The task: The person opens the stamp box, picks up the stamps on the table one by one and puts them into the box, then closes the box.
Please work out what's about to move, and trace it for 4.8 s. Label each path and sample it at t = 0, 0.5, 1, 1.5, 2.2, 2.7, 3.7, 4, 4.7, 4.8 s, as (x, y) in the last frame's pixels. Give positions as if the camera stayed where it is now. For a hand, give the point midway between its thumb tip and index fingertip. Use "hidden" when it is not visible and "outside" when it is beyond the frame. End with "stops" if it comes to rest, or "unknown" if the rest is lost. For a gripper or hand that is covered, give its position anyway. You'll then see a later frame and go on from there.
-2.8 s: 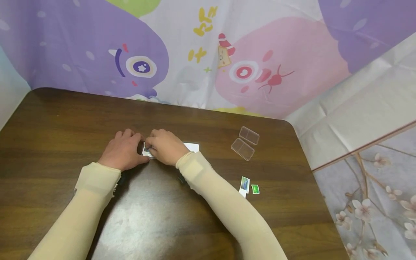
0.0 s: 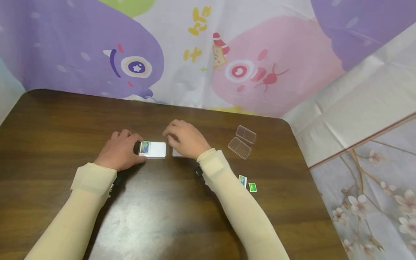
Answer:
blue-green landscape stamp: (243, 181) (243, 181) (243, 181) (243, 181) (240, 179) (229, 166) (226, 160) (225, 159) (214, 145) (214, 145)
right hand: (166, 136) (190, 136) (208, 137) (223, 157) (240, 171) (227, 159) (223, 157) (222, 156) (211, 143) (211, 141)

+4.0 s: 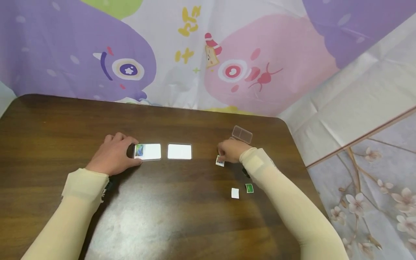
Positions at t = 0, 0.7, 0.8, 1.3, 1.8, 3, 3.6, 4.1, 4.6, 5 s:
blue-green landscape stamp: (220, 160) (210, 146) (210, 147) (207, 139) (206, 137) (194, 132) (188, 136) (186, 137) (183, 139) (167, 147)
right hand: (218, 157) (206, 144) (206, 142) (205, 136) (201, 135) (194, 129) (188, 133) (185, 134) (184, 135) (171, 141)

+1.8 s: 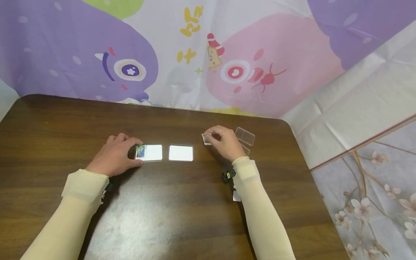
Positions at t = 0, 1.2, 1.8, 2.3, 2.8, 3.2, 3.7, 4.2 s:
blue-green landscape stamp: (207, 139) (196, 134) (190, 137) (188, 139) (185, 140) (169, 148) (156, 150) (155, 152)
right hand: (203, 136) (196, 130) (189, 134) (187, 135) (185, 137) (173, 143) (158, 145) (158, 147)

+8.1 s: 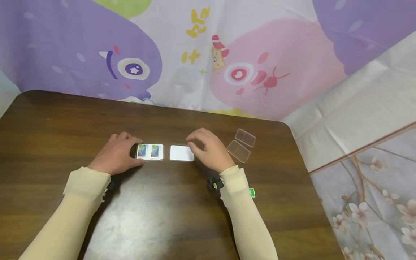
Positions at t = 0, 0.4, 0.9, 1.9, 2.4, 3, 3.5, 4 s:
blue-green landscape stamp: (142, 150) (142, 150) (142, 150) (142, 150) (142, 150) (129, 146) (124, 145) hidden
blue-green landscape stamp: (155, 151) (155, 151) (155, 151) (155, 151) (155, 151) (143, 146) (138, 145) (138, 145)
white rounded stamp holder card: (150, 152) (150, 152) (150, 152) (150, 152) (150, 151) (138, 147) (133, 146) (134, 146)
left hand: (146, 151) (146, 151) (146, 151) (146, 151) (146, 151) (133, 147) (127, 145) (147, 142)

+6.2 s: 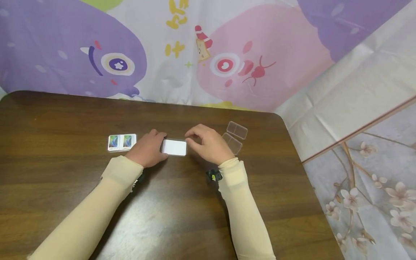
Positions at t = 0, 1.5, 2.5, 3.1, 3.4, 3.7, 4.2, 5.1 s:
white rounded stamp holder card: (174, 147) (172, 156) stops
green stamp with white back: hidden (228, 188) (227, 188) (214, 162) (214, 162) (214, 163) (207, 145) (187, 136)
left hand: (166, 144) (163, 154) stops
right hand: (185, 138) (196, 143) (224, 179) (212, 158) (214, 161) (213, 162) (205, 144) (189, 134)

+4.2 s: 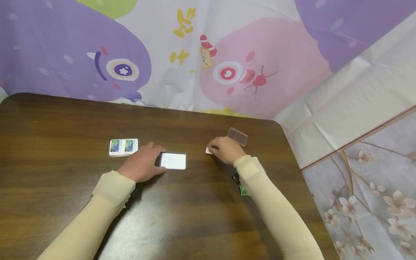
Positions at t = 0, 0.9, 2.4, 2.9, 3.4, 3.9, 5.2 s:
green stamp with white back: (209, 150) (189, 141) (181, 151) (180, 154) (179, 155) (174, 155) (165, 160)
right hand: (206, 149) (191, 139) (183, 149) (180, 151) (180, 151) (176, 152) (166, 162)

